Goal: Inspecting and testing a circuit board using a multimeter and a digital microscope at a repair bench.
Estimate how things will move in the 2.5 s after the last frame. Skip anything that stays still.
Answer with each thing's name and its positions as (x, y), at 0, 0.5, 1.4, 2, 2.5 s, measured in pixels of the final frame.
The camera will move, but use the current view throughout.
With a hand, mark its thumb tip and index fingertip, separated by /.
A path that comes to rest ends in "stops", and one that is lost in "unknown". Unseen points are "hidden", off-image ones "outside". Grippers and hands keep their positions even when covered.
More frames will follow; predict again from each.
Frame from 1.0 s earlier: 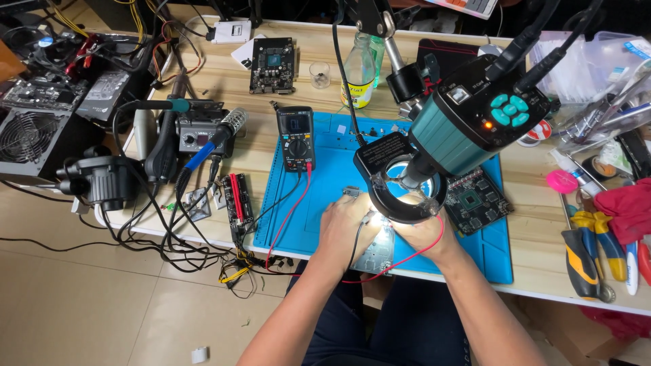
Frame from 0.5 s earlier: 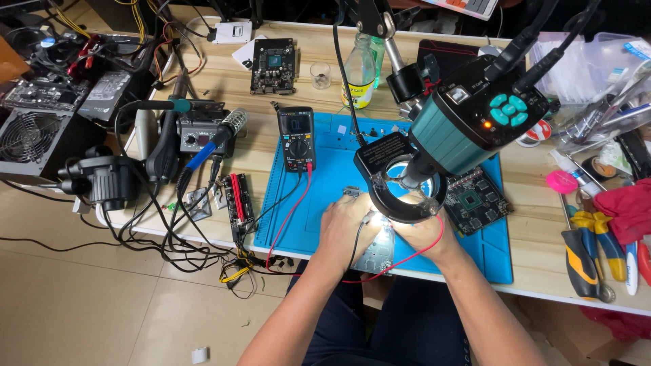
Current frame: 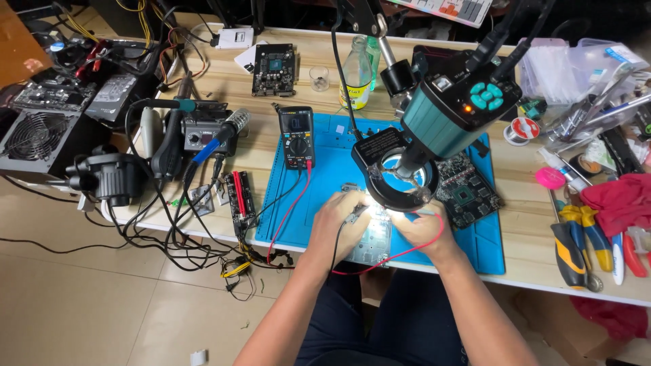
red multimeter probe: (409, 215) (378, 316) (498, 274) (491, 208) (486, 213)
black multimeter probe: (355, 213) (363, 305) (344, 242) (343, 210) (343, 188)
dark graphics card with green chip: (466, 191) (466, 191) (466, 191) (461, 185) (448, 195)
left hand: (366, 213)/(368, 207) (368, 313)/(374, 304) (357, 244)/(355, 236) (353, 207)/(354, 185) (353, 194)/(350, 187)
right hand: (389, 205)/(395, 206) (374, 331)/(367, 342) (474, 256)/(470, 235) (444, 222)/(485, 188) (449, 223)/(472, 198)

